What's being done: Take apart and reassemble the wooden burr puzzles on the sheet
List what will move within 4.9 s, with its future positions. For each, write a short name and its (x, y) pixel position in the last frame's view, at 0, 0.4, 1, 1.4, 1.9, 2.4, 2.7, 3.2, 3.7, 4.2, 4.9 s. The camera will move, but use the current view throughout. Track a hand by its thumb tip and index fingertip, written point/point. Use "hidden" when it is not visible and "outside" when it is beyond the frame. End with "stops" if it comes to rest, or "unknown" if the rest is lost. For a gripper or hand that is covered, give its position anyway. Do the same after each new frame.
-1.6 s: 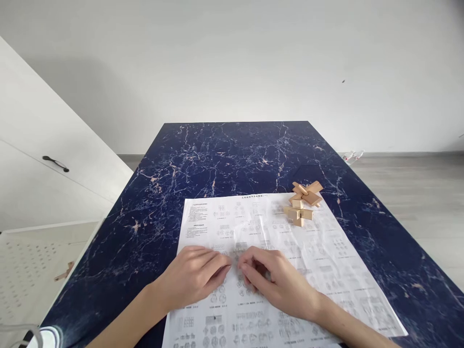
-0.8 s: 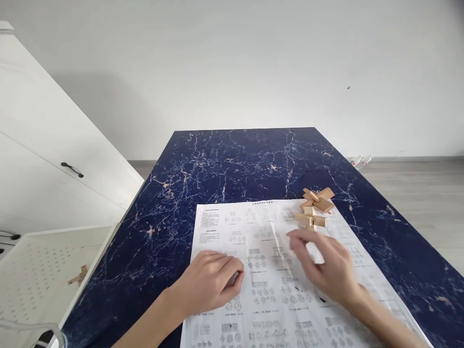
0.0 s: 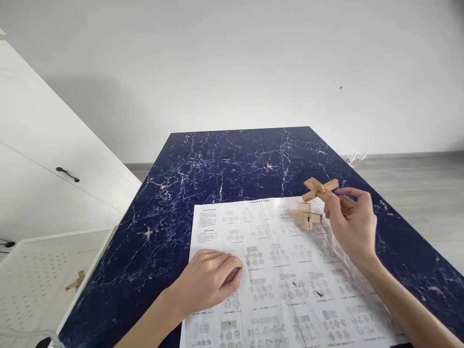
flat wooden slat marked 1: (321, 190) (294, 216) (245, 275) (246, 275) (247, 276) (245, 280) (247, 274) (247, 275) (247, 275) (247, 274) (248, 258)
flat wooden slat marked 3: (320, 189) (293, 216) (246, 278) (246, 279) (247, 281) (245, 284) (249, 278) (249, 280) (248, 280) (248, 280) (243, 277)
flat wooden slat marked 2: (324, 192) (297, 218) (248, 275) (249, 273) (250, 275) (249, 279) (250, 273) (251, 275) (250, 274) (249, 275) (245, 261)
left hand: (236, 268)/(238, 275) (243, 271)/(240, 251) (264, 342)/(252, 240) (265, 326)/(251, 239) (265, 341)/(255, 245) (254, 292)/(251, 249) (261, 342)/(250, 240) (263, 331)/(252, 244) (265, 330)/(252, 245) (262, 325)/(252, 244) (254, 324)/(241, 232)
right hand: (329, 195)/(338, 195) (299, 237)/(305, 226) (265, 268)/(261, 263) (264, 265)/(261, 263) (265, 267)/(262, 262) (263, 272)/(261, 264) (266, 265)/(263, 262) (264, 265)/(260, 267) (264, 273)/(260, 266) (264, 275)/(260, 270) (259, 275)/(254, 276)

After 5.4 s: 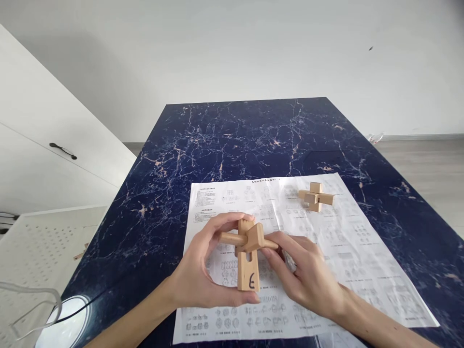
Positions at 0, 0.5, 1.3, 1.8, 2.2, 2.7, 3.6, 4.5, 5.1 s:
flat wooden slat marked 1: (252, 238) (248, 247) (191, 197) (199, 202) (193, 201) stops
flat wooden slat marked 3: (248, 259) (242, 260) (256, 232) (265, 231) (243, 253) (247, 263) (240, 258) (213, 234) (208, 228)
flat wooden slat marked 2: (247, 241) (246, 244) (261, 219) (260, 215) (247, 239) (247, 237) (249, 238) (263, 216) (254, 223)
left hand: (261, 310)/(246, 218) (249, 297)/(243, 210) (209, 208)/(188, 178) (213, 209)/(198, 184) (245, 305)/(239, 208) (256, 316)/(250, 229) (252, 245)/(256, 253) (216, 224)/(201, 238) (227, 239)/(207, 190)
right hand: (263, 248)/(262, 258) (267, 249)/(255, 250) (277, 229)/(273, 239) (274, 225)/(276, 248) (265, 246)/(257, 250) (265, 243)/(259, 246) (267, 249)/(257, 246) (275, 226)/(276, 236) (269, 232)/(273, 248)

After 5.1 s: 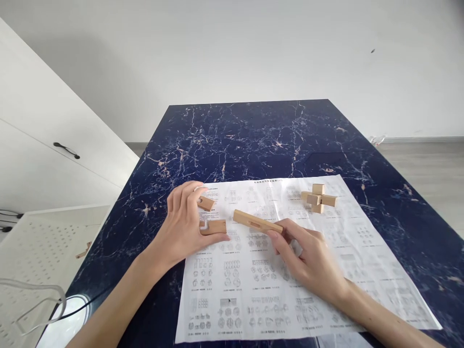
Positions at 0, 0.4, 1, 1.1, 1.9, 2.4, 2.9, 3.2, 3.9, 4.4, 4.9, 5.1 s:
flat wooden slat marked 3: (211, 227) (204, 217) (197, 211) (197, 211) (197, 211) (197, 211) (206, 209) stops
flat wooden slat marked 2: (257, 222) (256, 227) (244, 241) (236, 233) (200, 237) (203, 226) (203, 221) (202, 221) (196, 220) stops
pale notched wooden block: (318, 198) (318, 198) (318, 198) (318, 198) (318, 198) (318, 198) (318, 196) (302, 198) (257, 261) (243, 237) (251, 248) (260, 242)
pale notched wooden block marked 1: (316, 199) (316, 199) (316, 199) (316, 199) (316, 199) (316, 199) (317, 197) (300, 198) (256, 257) (243, 237) (251, 244) (260, 240)
pale notched wooden block marked 3: (320, 199) (320, 199) (320, 199) (320, 199) (320, 199) (320, 199) (317, 198) (302, 198) (257, 258) (244, 238) (252, 247) (261, 243)
left hand: (230, 239)/(211, 190) (207, 228)/(189, 176) (236, 238)/(241, 238) (228, 229)/(231, 234) (207, 219)/(201, 218) (228, 234)/(213, 189) (210, 206)/(206, 186) (209, 206)/(211, 191) (265, 318)/(264, 236) (236, 248)/(251, 222) (259, 279)/(262, 224) (262, 279)/(260, 222)
right hand: (272, 232)/(276, 248) (271, 236)/(276, 252) (259, 250)/(264, 263) (261, 247)/(259, 254) (262, 249)/(257, 255) (270, 242)/(263, 246) (304, 200)/(308, 180) (297, 204)/(293, 192) (263, 273)/(257, 267) (269, 252)/(269, 242) (257, 259)/(269, 267) (263, 251)/(278, 266)

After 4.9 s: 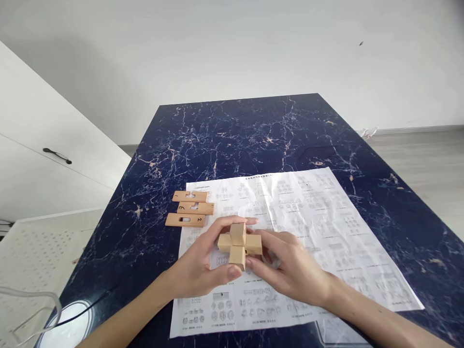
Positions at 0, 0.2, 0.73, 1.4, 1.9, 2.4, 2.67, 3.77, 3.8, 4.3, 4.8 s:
pale notched wooden block: (239, 245) (248, 238) (229, 242) (243, 266) (235, 265) (241, 267) (242, 261) (244, 256) (244, 256) (238, 256) (219, 221)
pale notched wooden block marked 1: (239, 241) (248, 236) (228, 237) (239, 252) (234, 249) (239, 254) (239, 266) (240, 263) (240, 263) (245, 256) (273, 209)
pale notched wooden block marked 3: (240, 244) (249, 239) (232, 241) (244, 256) (239, 256) (243, 257) (237, 257) (239, 254) (239, 254) (247, 249) (261, 212)
left hand: (244, 273)/(249, 221) (249, 274)/(248, 219) (241, 276)/(238, 218) (247, 299)/(253, 242) (241, 287)/(244, 258) (246, 298)/(247, 250) (242, 288)/(249, 237) (248, 273)/(244, 233) (248, 273)/(243, 232) (240, 270)/(239, 233) (229, 233)/(217, 213)
right hand: (246, 255)/(258, 262) (252, 246)/(266, 261) (249, 254)/(253, 247) (252, 264)/(272, 274) (249, 266)/(269, 279) (249, 265)/(271, 276) (247, 250)/(274, 271) (248, 244)/(278, 263) (248, 244)/(278, 263) (252, 241)/(278, 264) (277, 209)/(294, 239)

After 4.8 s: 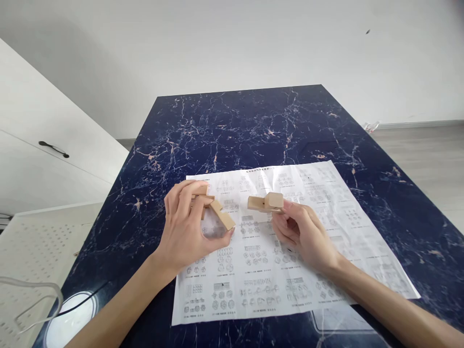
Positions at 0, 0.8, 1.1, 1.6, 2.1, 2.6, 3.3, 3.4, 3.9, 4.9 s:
pale notched wooden block: (219, 213) (197, 208) stops
pale notched wooden block marked 1: (274, 201) (253, 234) (239, 247) (233, 247) (231, 252) (227, 246) (226, 218) (227, 217) (235, 221) (216, 209)
pale notched wooden block marked 3: (261, 204) (243, 225) (243, 238) (239, 247) (243, 257) (232, 274) (253, 201) (251, 201) (224, 223) (205, 212)
left hand: (229, 226)/(217, 205) (242, 266)/(240, 208) (248, 287)/(249, 220) (239, 272)/(246, 230) (232, 262)/(248, 239) (230, 225)/(238, 266) (237, 234)/(224, 195) (238, 234)/(225, 197) (244, 238)/(238, 204) (229, 245)/(240, 245)
right hand: (278, 201)/(294, 231) (258, 226)/(273, 251) (249, 249)/(266, 259) (248, 254)/(248, 251) (254, 267)/(247, 254) (251, 273)/(243, 265) (261, 210)/(266, 215) (258, 211)/(262, 215) (257, 221)/(245, 218) (254, 228)/(245, 229)

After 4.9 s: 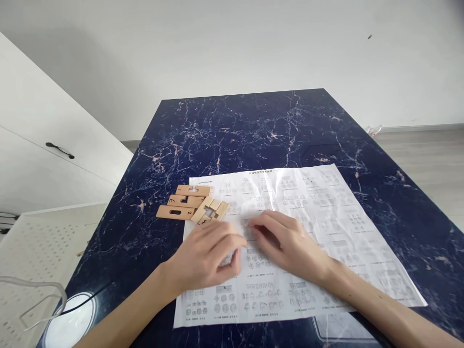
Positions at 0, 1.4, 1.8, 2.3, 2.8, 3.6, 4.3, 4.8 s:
left hand: (233, 247)/(244, 247) (241, 245)/(239, 251) (240, 246)/(238, 251) (238, 247)/(238, 251) (238, 249)/(238, 252) (181, 182)/(181, 192) (194, 207)/(191, 189) (193, 206)/(186, 200)
right hand: (257, 230)/(248, 231) (256, 237)/(249, 244) (255, 238)/(248, 245) (256, 237)/(247, 240) (256, 236)/(246, 241) (255, 238)/(246, 240) (253, 238)/(243, 241) (252, 239)/(243, 242)

